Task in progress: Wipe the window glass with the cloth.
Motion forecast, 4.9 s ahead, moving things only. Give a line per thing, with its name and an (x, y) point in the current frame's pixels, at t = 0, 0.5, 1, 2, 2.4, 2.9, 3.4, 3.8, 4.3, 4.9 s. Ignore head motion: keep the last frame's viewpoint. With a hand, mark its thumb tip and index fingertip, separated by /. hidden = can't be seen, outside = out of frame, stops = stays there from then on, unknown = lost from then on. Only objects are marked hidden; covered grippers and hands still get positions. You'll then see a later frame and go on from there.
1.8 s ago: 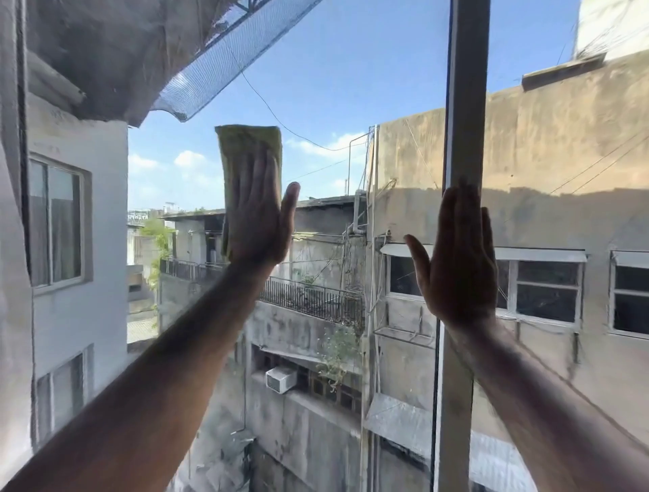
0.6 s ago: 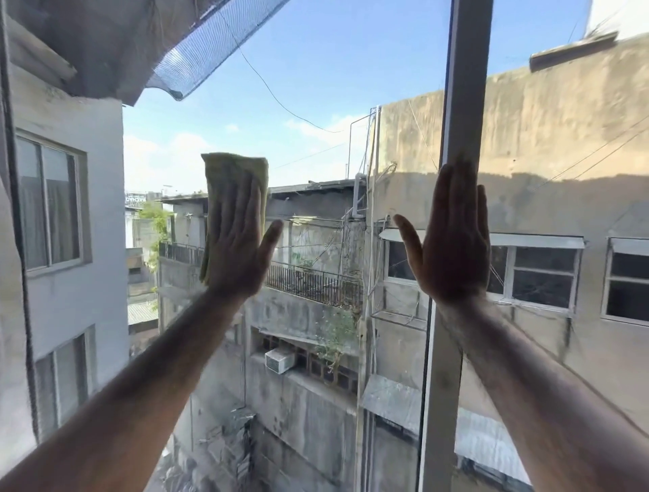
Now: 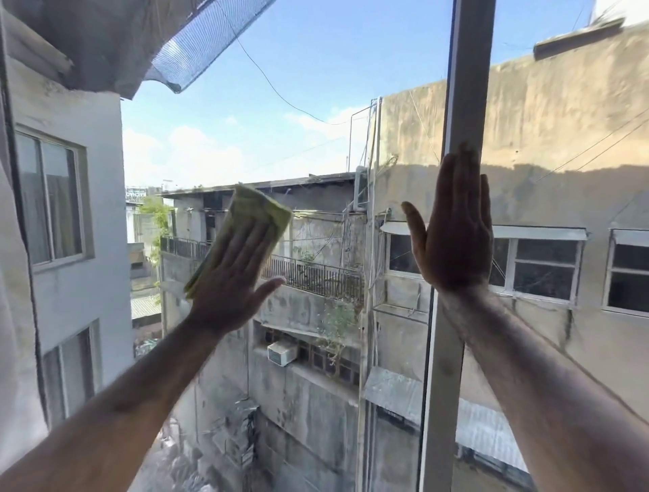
folded green cloth: (238, 243) (302, 289) (348, 243) (216, 230) (321, 291) (304, 167) (336, 231) (342, 236) (364, 215) (321, 408)
left hand: (284, 274)/(268, 225) (333, 337)/(336, 284) (389, 296)/(392, 240) (261, 232)/(233, 197) (347, 350)/(362, 294) (360, 171)/(322, 134) (346, 202)/(350, 191) (344, 182)/(350, 165) (337, 182)/(318, 166) (271, 408)/(259, 404)
right hand: (411, 197)/(464, 155) (412, 196)/(464, 154) (413, 195)/(465, 154) (414, 196)/(463, 154) (417, 196)/(465, 155) (416, 195)/(465, 155) (417, 196)/(466, 154) (417, 197)/(462, 156) (384, 258)/(402, 241) (373, 414)/(377, 413)

